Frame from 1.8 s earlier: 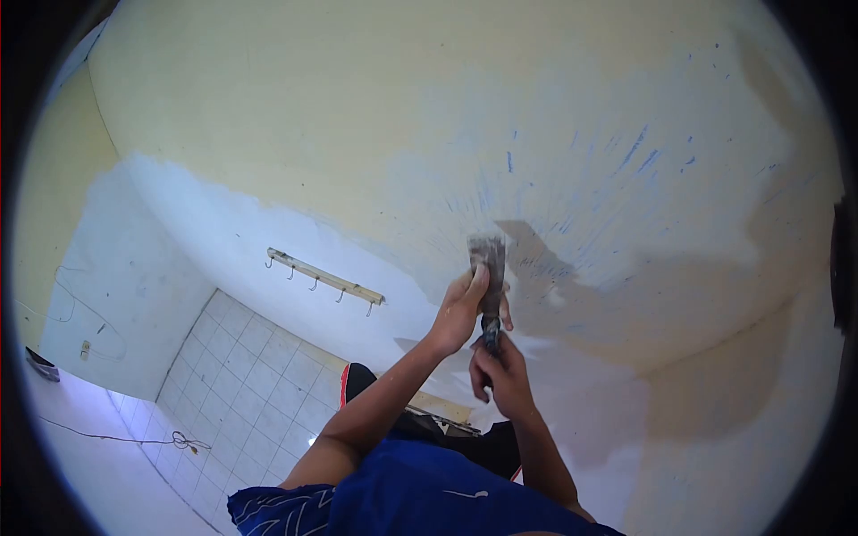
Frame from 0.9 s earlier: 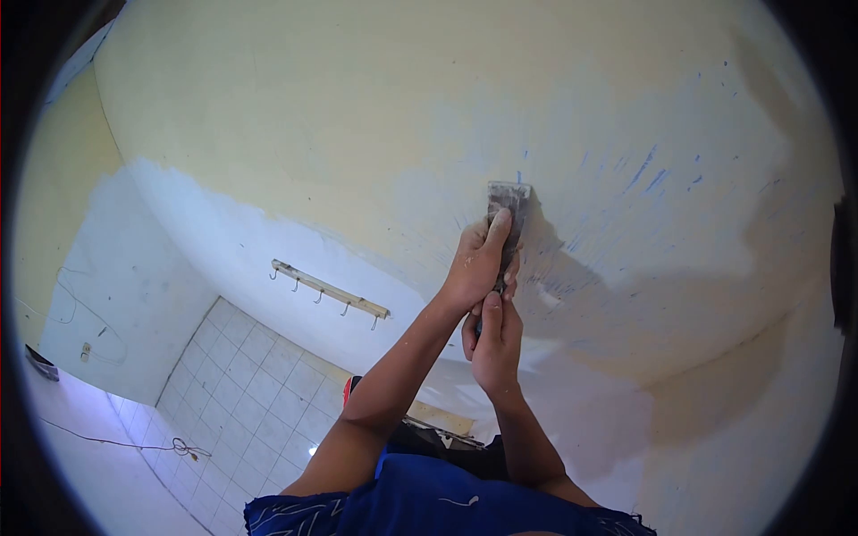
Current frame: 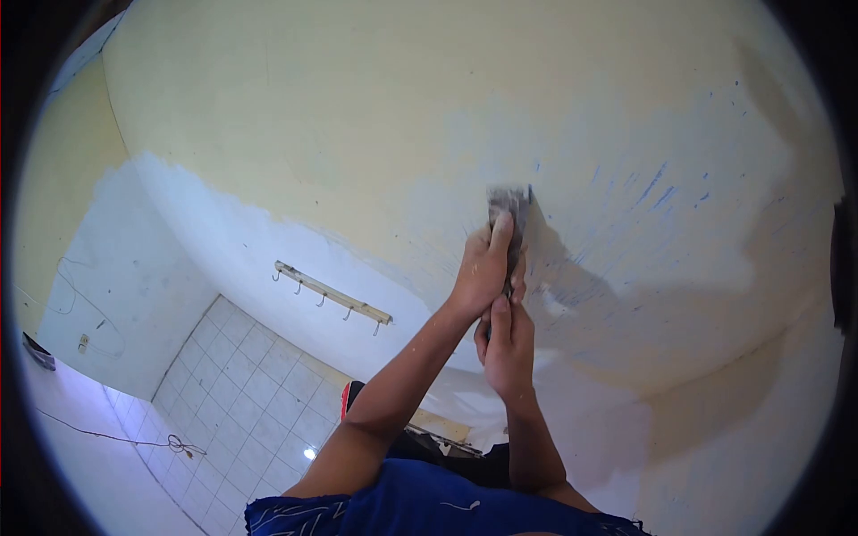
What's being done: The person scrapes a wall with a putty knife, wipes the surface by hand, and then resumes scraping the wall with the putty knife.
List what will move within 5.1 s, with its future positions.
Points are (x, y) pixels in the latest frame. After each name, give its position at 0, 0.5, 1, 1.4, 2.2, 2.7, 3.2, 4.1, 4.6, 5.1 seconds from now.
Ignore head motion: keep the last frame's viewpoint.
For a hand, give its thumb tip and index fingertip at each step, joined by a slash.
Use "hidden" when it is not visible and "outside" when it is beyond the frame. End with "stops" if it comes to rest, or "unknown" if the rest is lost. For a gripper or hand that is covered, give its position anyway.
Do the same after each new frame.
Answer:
metal putty knife: (508, 240) (496, 238) (491, 245) (488, 237) (481, 219) (468, 193) (459, 196) (452, 209) (449, 210) (439, 224)
left hand: (505, 211)/(519, 248) (491, 211)/(508, 243) (488, 219)/(503, 254) (483, 212)/(499, 245) (480, 188)/(494, 226) (465, 162)/(482, 203) (458, 168)/(474, 206) (450, 178)/(464, 217) (446, 180)/(464, 217) (441, 191)/(454, 230)
right hand: (500, 296)/(488, 318) (494, 293)/(482, 319) (489, 300)/(476, 322) (484, 294)/(470, 313) (473, 275)/(452, 298) (461, 255)/(444, 281) (455, 255)/(439, 282) (444, 264)/(430, 288) (446, 264)/(434, 290) (422, 275)/(413, 301)

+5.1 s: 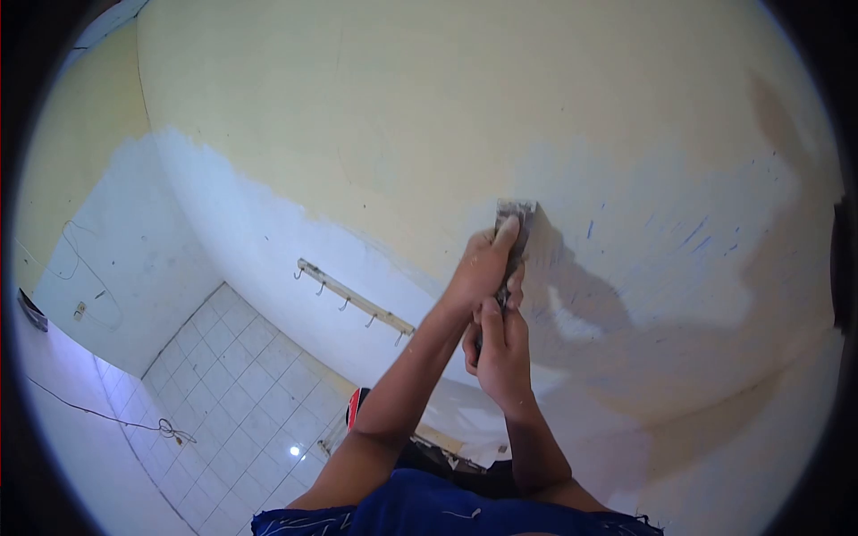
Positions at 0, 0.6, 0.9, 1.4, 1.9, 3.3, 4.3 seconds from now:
metal putty knife: (511, 249) (510, 220) (511, 250) (503, 244) (500, 239) (485, 247) (470, 248)
left hand: (514, 217)/(521, 255) (510, 189)/(519, 230) (513, 215)/(523, 254) (502, 210)/(511, 247) (500, 209)/(511, 246) (483, 213)/(494, 249) (468, 214)/(478, 251)
right hand: (492, 297)/(478, 321) (496, 272)/(483, 297) (500, 295)/(486, 317) (490, 290)/(479, 314) (489, 288)/(479, 312) (475, 290)/(468, 314) (460, 290)/(452, 313)

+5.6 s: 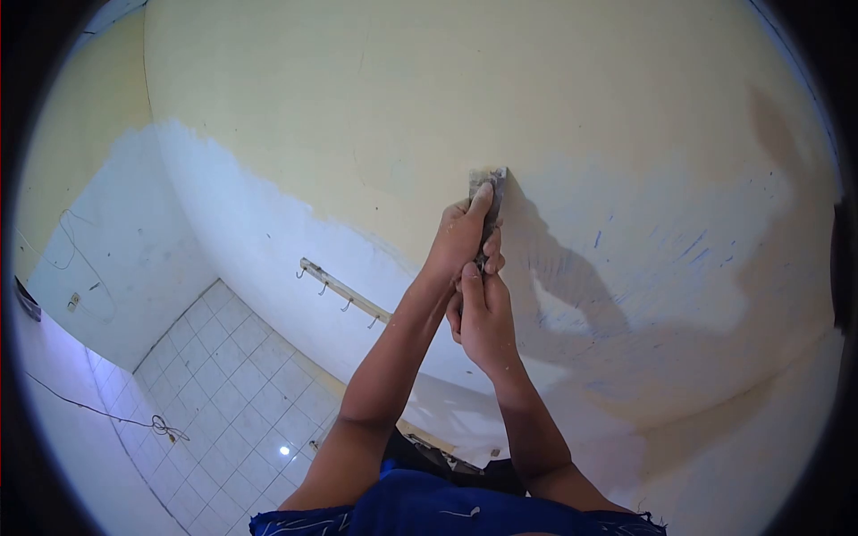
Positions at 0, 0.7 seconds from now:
metal putty knife: (485, 216) (510, 242)
left hand: (487, 187)/(494, 226) (511, 204)/(516, 242)
right hand: (472, 267)/(459, 289) (496, 281)/(484, 304)

